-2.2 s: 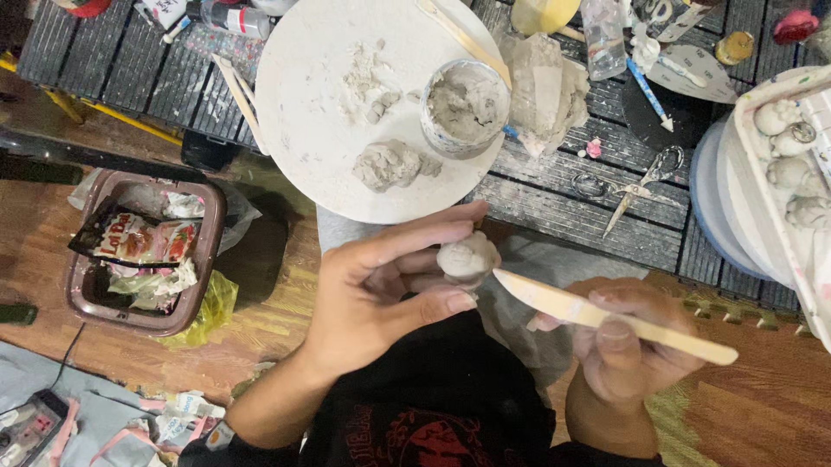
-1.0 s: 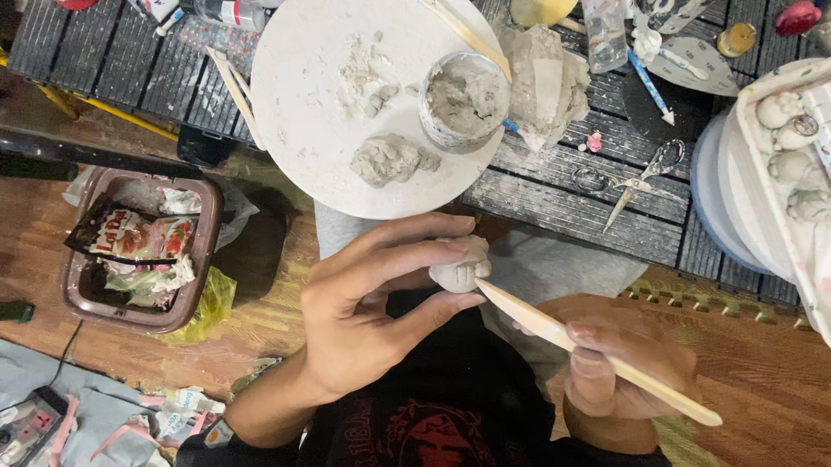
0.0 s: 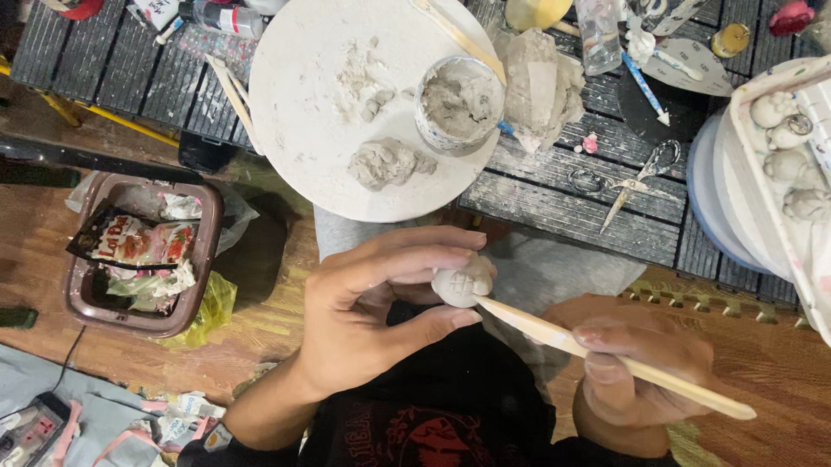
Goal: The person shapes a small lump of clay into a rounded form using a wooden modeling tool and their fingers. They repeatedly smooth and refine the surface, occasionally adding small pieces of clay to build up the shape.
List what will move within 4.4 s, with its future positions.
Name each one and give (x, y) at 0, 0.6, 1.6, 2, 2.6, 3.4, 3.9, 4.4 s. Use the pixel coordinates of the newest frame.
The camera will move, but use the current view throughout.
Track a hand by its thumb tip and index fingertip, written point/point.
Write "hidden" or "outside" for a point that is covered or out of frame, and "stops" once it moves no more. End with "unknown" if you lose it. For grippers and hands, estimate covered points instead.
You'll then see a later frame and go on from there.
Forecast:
small gray clay figurine: (464, 280) (465, 303) (461, 267) (461, 276) (462, 288) (462, 292) (456, 281) (465, 278)
wooden modeling knife: (615, 358) (623, 356) (618, 255) (590, 346) (581, 348) (605, 359) (602, 349) (586, 310)
left hand: (463, 316)/(463, 255) (452, 339)/(467, 269) (446, 250)/(487, 242) (437, 278)/(484, 244) (449, 313)/(471, 269) (448, 320)/(475, 261) (458, 303)/(474, 264) (474, 315)/(490, 241)
right hand: (614, 357)/(612, 330) (678, 367)/(607, 332) (621, 254)/(597, 249) (594, 355)/(589, 327) (592, 349)/(565, 324) (608, 363)/(590, 340) (609, 355)/(594, 333) (602, 310)/(580, 295)

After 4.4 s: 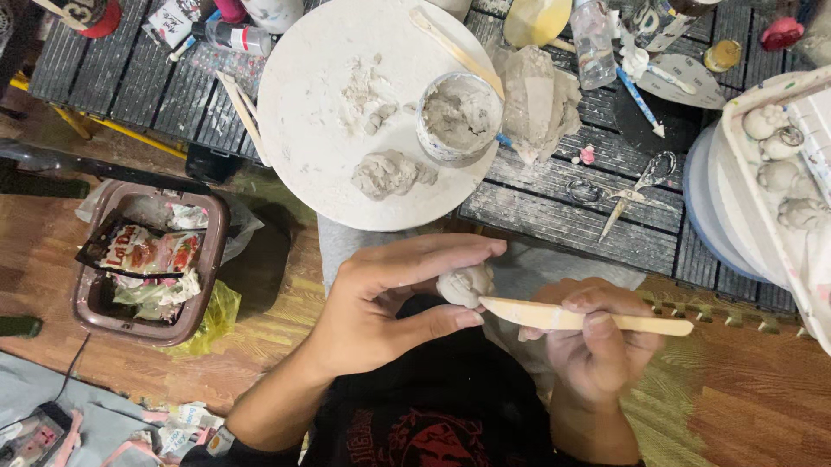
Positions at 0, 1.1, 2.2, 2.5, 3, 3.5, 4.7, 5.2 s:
small gray clay figurine: (465, 285) (464, 306) (458, 298) (457, 301) (454, 299) (452, 303) (455, 282) (459, 285)
wooden modeling knife: (586, 318) (608, 363) (595, 373) (590, 375) (597, 362) (591, 366) (568, 362) (570, 360)
left hand: (474, 322)/(489, 249) (477, 343)/(485, 284) (438, 308)/(462, 263) (436, 313)/(457, 271) (438, 317)/(453, 272) (437, 322)/(450, 278) (429, 284)/(455, 253) (433, 286)/(461, 259)
right hand: (601, 318)/(579, 303) (627, 367)/(607, 351) (644, 396)/(587, 363) (649, 392)/(589, 363) (603, 364)/(586, 346) (597, 367)/(589, 352) (596, 362)/(570, 334) (617, 381)/(572, 345)

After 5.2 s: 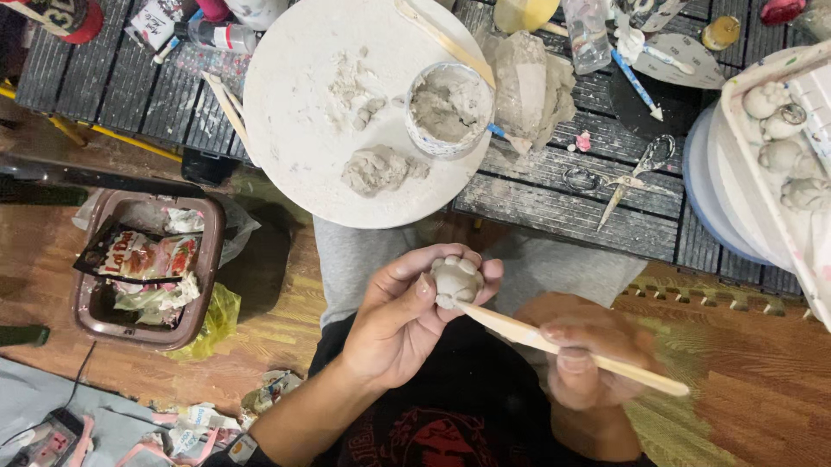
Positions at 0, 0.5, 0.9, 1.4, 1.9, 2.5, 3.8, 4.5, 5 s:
small gray clay figurine: (456, 280) (466, 282) (465, 285) (463, 283) (462, 285) (459, 273) (468, 313) stops
wooden modeling knife: (573, 350) (576, 345) (575, 352) (589, 352) (594, 358) (581, 343) (587, 359) (590, 364) (593, 347)
left hand: (430, 282)/(458, 253) (430, 268)/(475, 255) (429, 267)/(475, 261) (431, 270)/(470, 258) (426, 268)/(470, 262) (423, 252)/(458, 244) (441, 283)/(474, 289) (443, 299)/(469, 293) (453, 343)/(471, 289)
right hand: (620, 369)/(574, 335) (599, 352)/(574, 323) (579, 348)/(573, 325) (603, 358)/(583, 331) (583, 355)/(576, 339) (585, 350)/(567, 328) (595, 363)/(598, 339) (643, 383)/(584, 358) (601, 352)/(582, 337)

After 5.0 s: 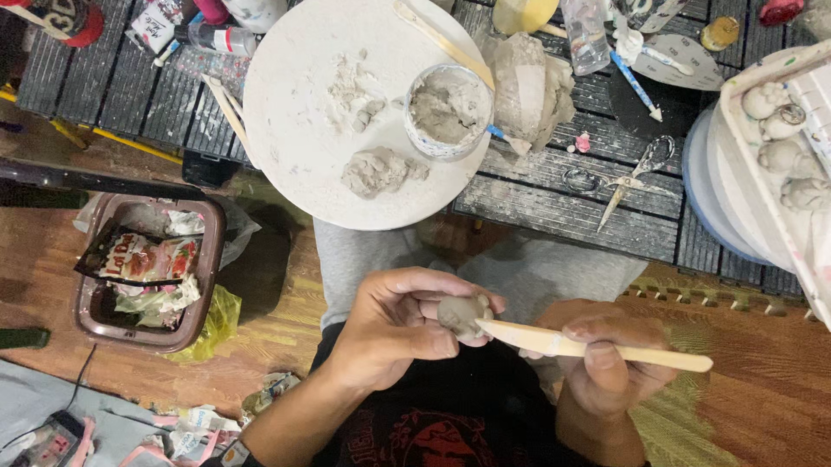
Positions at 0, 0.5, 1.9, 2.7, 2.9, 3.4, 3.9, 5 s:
wooden modeling knife: (593, 348) (577, 356) (608, 340) (612, 338) (619, 343) (611, 355) (611, 360) (603, 351)
left hand: (453, 344)/(471, 290) (463, 359)/(472, 302) (467, 350)/(475, 274) (471, 353)/(478, 288) (475, 333)/(472, 278) (474, 330)/(472, 281) (475, 331)/(474, 284) (474, 346)/(459, 312)
right hand: (602, 353)/(582, 338) (586, 361)/(568, 343) (601, 343)/(590, 326) (596, 343)/(586, 326) (603, 342)/(594, 329) (596, 352)/(591, 337) (616, 358)/(584, 338) (609, 347)/(593, 336)

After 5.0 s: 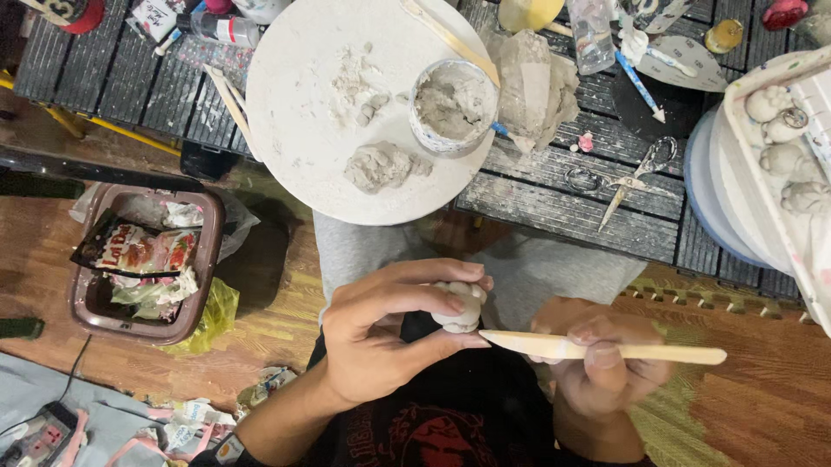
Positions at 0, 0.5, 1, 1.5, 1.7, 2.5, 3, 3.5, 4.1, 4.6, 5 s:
small gray clay figurine: (458, 306) (461, 310) (464, 312) (456, 309) (448, 297) (436, 269) (433, 258) (442, 229) (441, 229) (446, 236) (448, 247)
wooden modeling knife: (602, 350) (631, 391) (597, 400) (597, 398) (584, 394) (561, 368) (491, 357) (561, 301) (531, 297) (562, 307) (555, 308)
left hand: (474, 343)/(460, 308) (455, 359)/(467, 284) (461, 361)/(469, 293) (452, 349)/(458, 287) (450, 340)/(449, 278) (441, 302)/(428, 251) (440, 290)/(414, 250) (398, 226)/(432, 213) (416, 233)/(441, 199) (421, 244)/(446, 209) (422, 252)/(452, 216)
right hand: (608, 346)/(592, 335) (590, 381)/(593, 356) (559, 414)/(555, 378) (546, 402)/(543, 365) (545, 398)/(543, 365) (529, 353)/(541, 331) (468, 364)/(489, 337) (543, 286)/(545, 261) (516, 280)/(519, 255) (556, 300)/(546, 280) (550, 306)/(545, 285)

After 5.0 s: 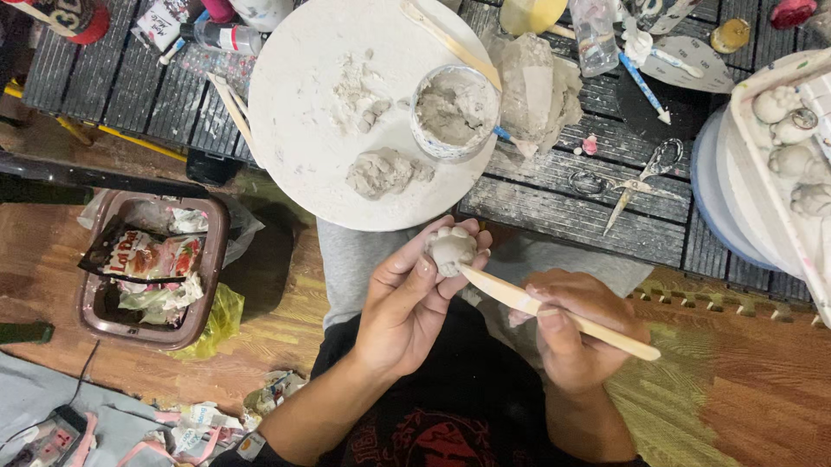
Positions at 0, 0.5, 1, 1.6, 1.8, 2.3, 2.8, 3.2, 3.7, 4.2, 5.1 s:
small gray clay figurine: (451, 252) (452, 256) (455, 259) (464, 268) (466, 262) (465, 260) (470, 266) (471, 271) (466, 277) (474, 319) (471, 348)
wooden modeling knife: (560, 314) (562, 315) (551, 336) (598, 317) (596, 341) (583, 351) (599, 342) (593, 338) (594, 349) (614, 373) (658, 386)
left hand: (425, 257)/(454, 221) (426, 263)/(455, 227) (425, 261)/(460, 231) (430, 253)/(467, 236) (433, 255)/(464, 234) (437, 262)/(461, 235) (439, 268)/(464, 241) (438, 265)/(468, 244) (434, 261)/(467, 248) (425, 302)/(488, 293) (448, 349)/(499, 330)
right hand: (555, 312)/(549, 290) (556, 312)/(546, 291) (549, 334)/(540, 315) (580, 320)/(587, 297) (550, 328)/(565, 317) (535, 326)/(552, 312) (553, 321)/(571, 311) (554, 324)/(570, 312) (539, 331)/(557, 316) (549, 377)/(561, 359) (593, 376)/(595, 359)

